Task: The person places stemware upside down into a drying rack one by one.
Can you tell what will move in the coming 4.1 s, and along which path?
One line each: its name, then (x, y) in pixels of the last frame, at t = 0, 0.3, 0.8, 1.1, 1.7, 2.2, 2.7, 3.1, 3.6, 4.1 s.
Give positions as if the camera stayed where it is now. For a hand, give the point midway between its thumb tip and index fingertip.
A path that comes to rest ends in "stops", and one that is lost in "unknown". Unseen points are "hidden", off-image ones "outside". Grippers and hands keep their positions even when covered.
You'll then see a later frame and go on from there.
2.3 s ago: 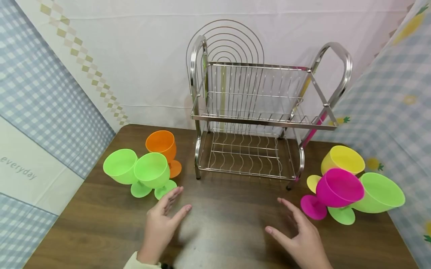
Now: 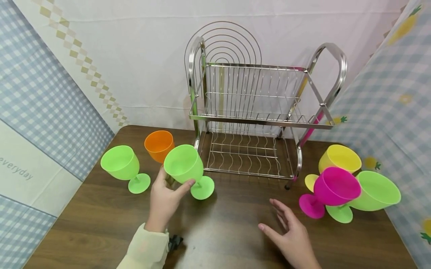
green plastic goblet: (187, 169) (196, 168) (211, 172) (215, 172) (227, 181) (233, 185) (238, 189) (248, 189) (254, 189) (255, 192)
left hand: (188, 170) (197, 170) (212, 174) (216, 175) (227, 183) (234, 188) (235, 191) (233, 189) (228, 187) (234, 196)
right hand: (266, 211) (256, 213) (244, 212) (238, 207) (240, 195) (244, 189) (253, 188) (267, 186) (272, 183) (273, 183)

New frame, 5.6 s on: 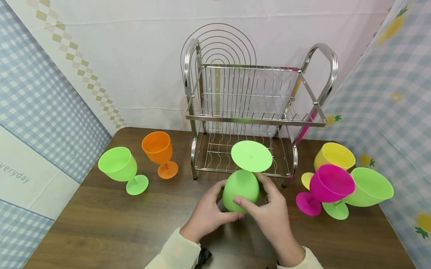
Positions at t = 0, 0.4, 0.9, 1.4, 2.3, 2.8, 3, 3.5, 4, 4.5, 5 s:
green plastic goblet: (244, 182) (244, 182) (254, 178) (266, 174) (293, 141) (311, 123) (316, 120) (324, 86) (311, 70) (305, 73) (298, 82)
left hand: (241, 196) (241, 195) (217, 180) (191, 160) (197, 159) stops
right hand: (244, 184) (244, 186) (255, 180) (266, 177) (292, 147) (308, 131) (313, 127) (317, 95) (306, 75) (302, 74) (297, 83)

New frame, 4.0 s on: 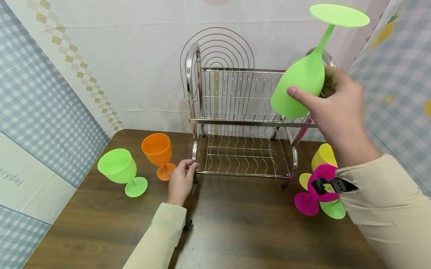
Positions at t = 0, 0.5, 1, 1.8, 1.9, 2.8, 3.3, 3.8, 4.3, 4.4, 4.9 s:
green plastic goblet: (308, 73) (302, 76) (296, 85) stops
right hand: (303, 78) (299, 77) (295, 86) (293, 92) (294, 92) (294, 107) (288, 139) (282, 158) (274, 166) stops

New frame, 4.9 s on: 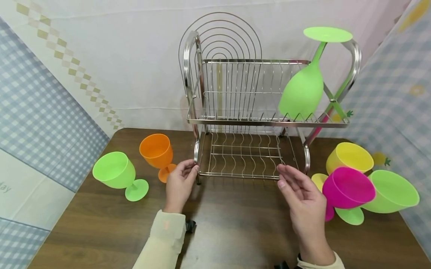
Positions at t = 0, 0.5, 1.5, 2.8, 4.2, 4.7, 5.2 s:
orange plastic goblet: (159, 155) (159, 155) (159, 155) (164, 155) (243, 199) (255, 202) (257, 196)
left hand: (199, 164) (179, 151) (156, 150) (154, 149) (239, 200) (248, 203) (248, 197)
right hand: (284, 174) (282, 174) (275, 175) (262, 182) (243, 194) unknown

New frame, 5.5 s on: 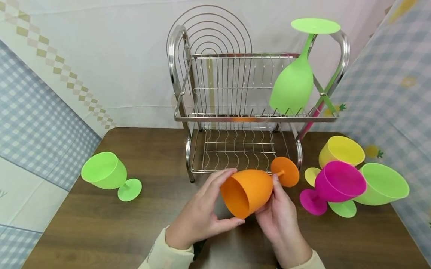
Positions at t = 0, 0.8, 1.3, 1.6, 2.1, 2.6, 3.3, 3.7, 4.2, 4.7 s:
left hand: (240, 195) (237, 193) (244, 197) (247, 199) (244, 196) (243, 193) (219, 170) (189, 155) (191, 161) (191, 162)
right hand: (274, 172) (271, 172) (263, 180) (257, 187) (249, 184) stops

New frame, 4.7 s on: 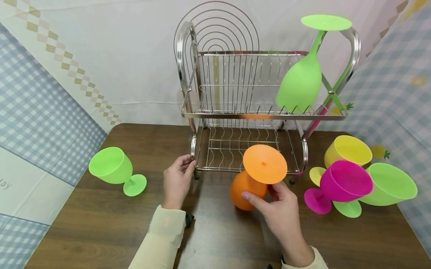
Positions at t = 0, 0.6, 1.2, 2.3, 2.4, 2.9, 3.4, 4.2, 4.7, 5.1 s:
orange plastic goblet: (253, 182) (255, 183) (255, 185) (260, 178) (260, 178) (261, 174) (262, 171) (267, 165) (274, 157) (282, 148)
right hand: (252, 182) (253, 183) (253, 184) (259, 176) (260, 175) (260, 171) (260, 168) (264, 163) (273, 156) (278, 148)

